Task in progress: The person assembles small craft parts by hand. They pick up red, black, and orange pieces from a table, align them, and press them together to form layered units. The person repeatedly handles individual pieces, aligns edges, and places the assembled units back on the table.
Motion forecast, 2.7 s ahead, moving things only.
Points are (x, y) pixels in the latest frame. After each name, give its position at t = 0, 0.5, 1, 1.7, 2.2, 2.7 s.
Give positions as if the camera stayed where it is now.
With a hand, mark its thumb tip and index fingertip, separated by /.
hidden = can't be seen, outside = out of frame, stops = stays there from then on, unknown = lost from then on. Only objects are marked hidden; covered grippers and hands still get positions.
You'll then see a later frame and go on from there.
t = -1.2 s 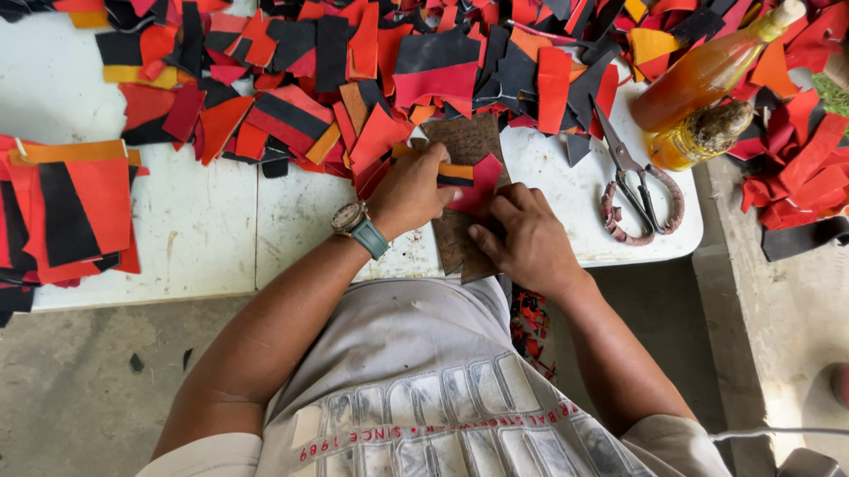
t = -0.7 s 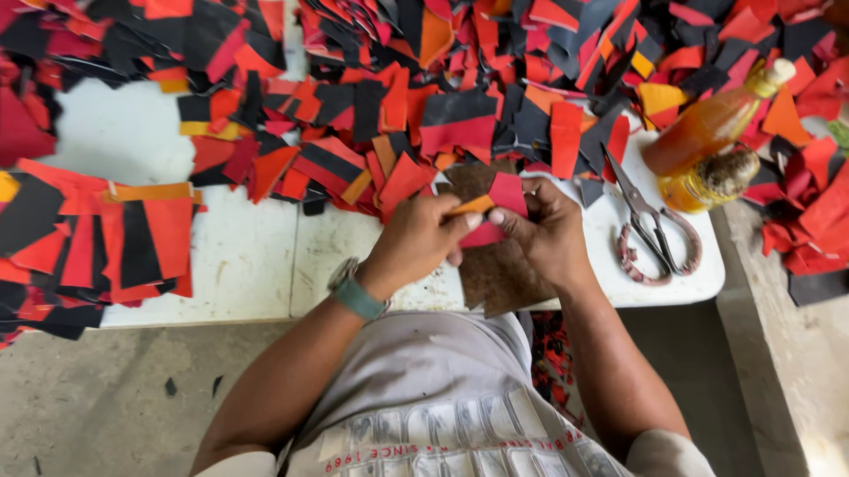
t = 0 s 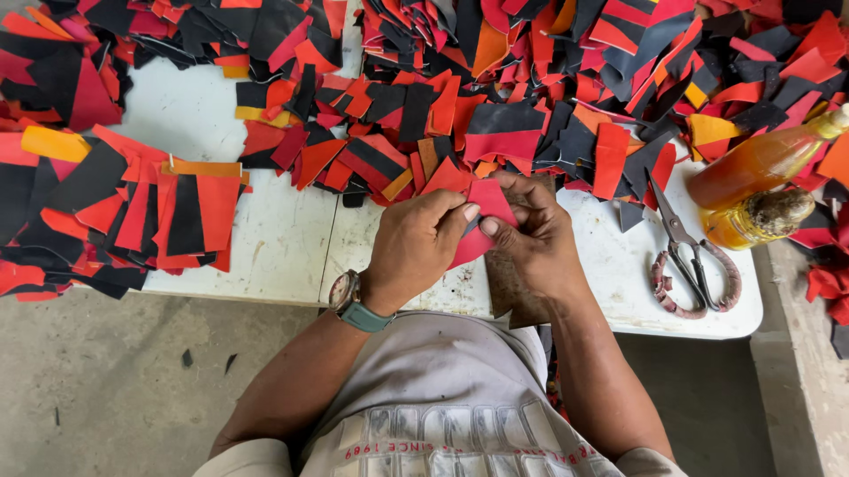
crimson leather patchwork piece with orange and black strips: (480, 220) (475, 217) (465, 212) (463, 194) (456, 193) (399, 203)
left hand: (474, 208)/(461, 206) (469, 208)/(457, 205) (460, 205)/(448, 204) (452, 204)/(437, 198) (442, 194)/(425, 195) (385, 191)/(371, 184)
right hand: (488, 223)/(496, 177) (487, 227)/(489, 177) (478, 220)/(483, 177) (477, 193)/(483, 191) (481, 205)/(487, 203) (513, 212)/(507, 209)

